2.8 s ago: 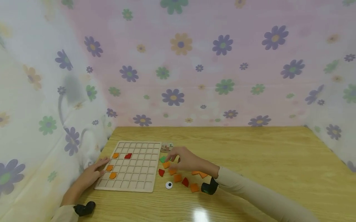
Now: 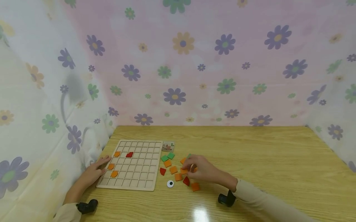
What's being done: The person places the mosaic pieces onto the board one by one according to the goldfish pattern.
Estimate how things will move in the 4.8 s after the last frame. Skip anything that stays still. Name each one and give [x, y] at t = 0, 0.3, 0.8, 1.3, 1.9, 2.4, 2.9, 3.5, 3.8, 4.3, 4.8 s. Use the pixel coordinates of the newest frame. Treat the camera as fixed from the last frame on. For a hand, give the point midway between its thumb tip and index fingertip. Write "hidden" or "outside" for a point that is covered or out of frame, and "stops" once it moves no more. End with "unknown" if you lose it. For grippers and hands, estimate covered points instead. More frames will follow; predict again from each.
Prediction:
orange square tile: [185, 171] [177, 169] [164, 167] [151, 164] [139, 161] [131, 159] [129, 160] stops
right hand: [187, 172] [180, 170] [166, 167] [154, 167] [142, 163] [134, 161] [133, 163] [131, 162] [130, 162] [130, 163] [138, 165]

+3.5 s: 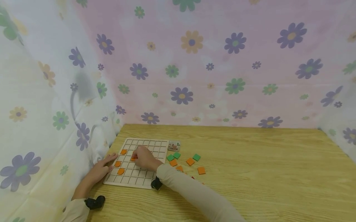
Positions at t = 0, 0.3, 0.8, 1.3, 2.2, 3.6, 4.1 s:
right hand: [137, 160] [136, 161] [136, 161] [144, 164] [168, 173] [177, 190] [177, 192]

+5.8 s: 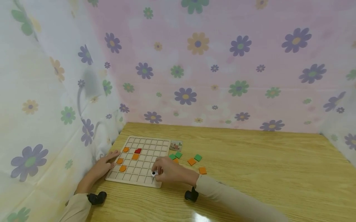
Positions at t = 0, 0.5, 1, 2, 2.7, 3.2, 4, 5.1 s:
round white eye tile: [155, 173] [149, 169] [143, 164] [134, 162] stops
right hand: [156, 175] [150, 171] [143, 168] [135, 164] [136, 166] [137, 164] [148, 163] [184, 176]

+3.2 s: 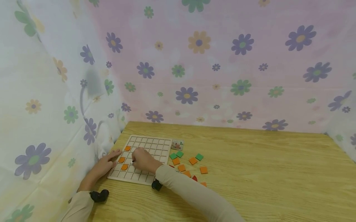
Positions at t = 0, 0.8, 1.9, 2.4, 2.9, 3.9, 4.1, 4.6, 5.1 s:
red quarter-circle tile: [195, 178] [195, 178] [195, 178] [195, 182] [189, 185] [180, 189] [176, 187] [166, 179] [154, 174]
right hand: [138, 163] [149, 162] [185, 175] [197, 184] [191, 189] [183, 193] [180, 190] [169, 183] [157, 177]

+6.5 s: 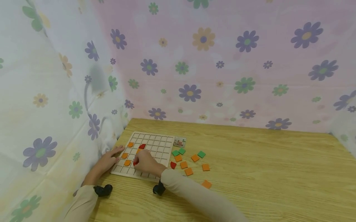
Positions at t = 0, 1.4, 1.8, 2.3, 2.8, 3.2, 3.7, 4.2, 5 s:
orange square tile: [207, 184] [207, 184] [207, 184] [207, 184] [207, 184] [206, 185] [205, 184] [201, 184] [184, 175]
right hand: [141, 165] [153, 173] [169, 178] [188, 180] [207, 186] [208, 189] [207, 188] [204, 186] [187, 178]

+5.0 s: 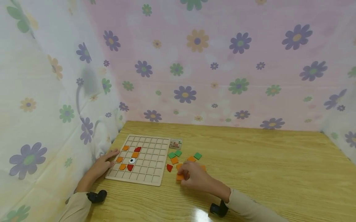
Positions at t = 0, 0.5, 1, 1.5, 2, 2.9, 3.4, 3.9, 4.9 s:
orange square tile: [180, 177] [170, 174] [163, 171] [153, 169] [141, 169] [135, 169] stops
right hand: [184, 180] [172, 176] [165, 173] [155, 172] [143, 172] [139, 171] [149, 168] [165, 169] [190, 170]

